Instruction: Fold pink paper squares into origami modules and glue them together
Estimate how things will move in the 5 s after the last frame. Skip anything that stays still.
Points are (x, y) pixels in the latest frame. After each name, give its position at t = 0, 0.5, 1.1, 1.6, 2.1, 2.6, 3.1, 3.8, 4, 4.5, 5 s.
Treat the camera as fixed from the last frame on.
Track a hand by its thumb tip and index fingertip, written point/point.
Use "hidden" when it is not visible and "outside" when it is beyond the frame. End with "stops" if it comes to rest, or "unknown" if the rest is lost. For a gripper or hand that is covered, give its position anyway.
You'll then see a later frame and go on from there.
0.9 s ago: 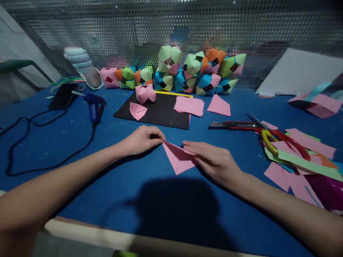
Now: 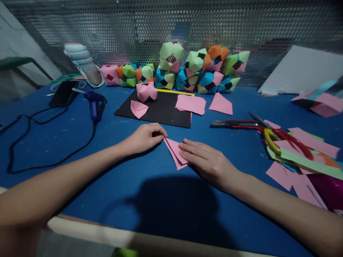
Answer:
pink origami paper square: (177, 153) (176, 153) (176, 153) (176, 153) (175, 152) (176, 155) (177, 155) (181, 155) (184, 155) stops
left hand: (164, 136)/(166, 139) (162, 136)/(167, 140) (163, 136)/(167, 140) (162, 136)/(167, 140) (162, 131)/(166, 131) (173, 148)/(174, 148) (174, 149)/(174, 146) (172, 150)/(170, 148) (171, 148)/(168, 147) (167, 138)/(169, 133) (176, 143)/(178, 146)
right hand: (191, 160)/(180, 155) (188, 161)/(178, 159) (185, 162)/(176, 160) (186, 162)/(177, 159) (189, 166)/(176, 161) (189, 165)/(177, 160) (189, 166)/(177, 161) (200, 166)/(195, 165) (212, 166)/(211, 170) (214, 156)/(213, 153) (198, 147)/(194, 143)

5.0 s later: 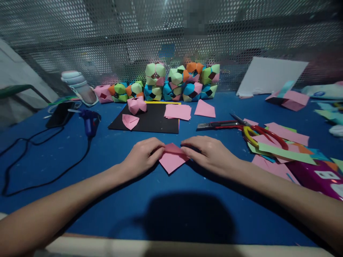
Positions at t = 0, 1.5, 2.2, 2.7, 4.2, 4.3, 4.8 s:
pink origami paper square: (172, 158) (171, 157) (169, 164) (170, 165) (171, 146) (171, 148) (172, 154)
left hand: (164, 149)/(167, 151) (155, 152)/(160, 152) (158, 154)/(167, 157) (162, 160)/(171, 162) (162, 148)/(167, 137) (163, 153)/(169, 139) (163, 157)/(171, 142)
right hand: (183, 149)/(181, 146) (182, 154)/(176, 151) (179, 161)/(170, 161) (179, 160)/(172, 160) (183, 145)/(181, 141) stops

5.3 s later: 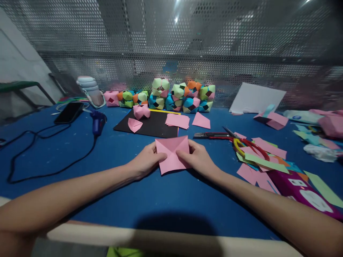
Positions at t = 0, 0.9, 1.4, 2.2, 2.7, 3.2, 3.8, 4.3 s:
pink origami paper square: (173, 154) (171, 158) (173, 166) (173, 170) (170, 167) (172, 164) (174, 173) (173, 173)
left hand: (169, 159)/(172, 146) (165, 155)/(169, 150) (170, 154)/(174, 155) (174, 159)/(174, 163) (170, 156)/(170, 160) (165, 150)/(168, 156) (171, 160)/(174, 164) (170, 159)/(167, 166)
right hand: (179, 152)/(176, 149) (177, 152)/(175, 154) (176, 156)/(180, 165) (174, 154)/(175, 161) (171, 160)/(172, 159) (178, 148)/(175, 153) (172, 157)/(176, 161) (174, 155)/(174, 164)

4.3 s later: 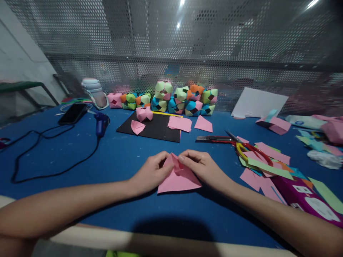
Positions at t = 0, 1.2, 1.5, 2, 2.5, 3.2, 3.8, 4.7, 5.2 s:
left hand: (174, 161)/(170, 169) (174, 165)/(174, 169) (171, 165)/(175, 168) (171, 165)/(175, 169) (177, 171)/(176, 168) (176, 169)/(175, 167) (174, 170)/(177, 169) (176, 170)/(173, 175) (172, 170)/(169, 172)
right hand: (177, 158)/(178, 166) (179, 165)/(176, 166) (180, 165)/(176, 167) (182, 172)/(176, 172) (184, 173)/(178, 174) (179, 168)/(177, 169) (179, 168)/(178, 171) (179, 171)/(176, 173) (179, 167)/(174, 169)

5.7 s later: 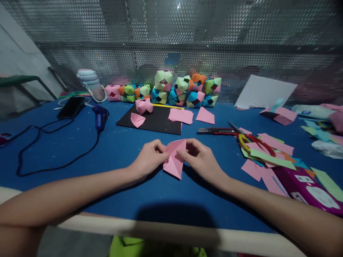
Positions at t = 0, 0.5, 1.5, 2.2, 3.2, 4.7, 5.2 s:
pink origami paper square: (175, 158) (174, 162) (175, 158) (175, 164) (176, 167) (177, 176) (173, 159)
left hand: (168, 155)/(164, 154) (171, 154)/(163, 155) (169, 156)/(164, 156) (171, 154)/(164, 156) (172, 155)/(166, 158) (172, 165)/(169, 163) (167, 153)/(168, 150)
right hand: (179, 150)/(179, 148) (184, 155)/(177, 156) (183, 150)/(182, 152) (181, 152)/(179, 154) (175, 154)/(173, 158) (175, 160)/(171, 163) (177, 153)/(173, 154)

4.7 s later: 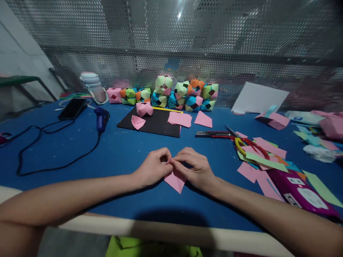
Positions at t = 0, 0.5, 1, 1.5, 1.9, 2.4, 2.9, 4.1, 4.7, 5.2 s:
pink origami paper square: (176, 176) (172, 161) (175, 163) (173, 155) (170, 158) (168, 159) (169, 161) (169, 159) (172, 168) (170, 156)
left hand: (171, 166)/(169, 164) (167, 155)/(168, 152) (167, 157)/(167, 157) (168, 157)/(162, 155) (169, 157)/(163, 156) (170, 156)/(163, 157) (170, 156)/(163, 157) (169, 157)/(165, 156) (172, 164)/(169, 163) (168, 154)/(168, 152)
right hand: (175, 161)/(171, 164) (176, 154)/(173, 155) (180, 153)/(174, 153) (182, 149)/(182, 147) (179, 152)/(180, 154) (178, 158)/(174, 160) (172, 155)/(169, 156) (173, 157)/(170, 158) (172, 157)/(174, 164) (176, 152)/(177, 157)

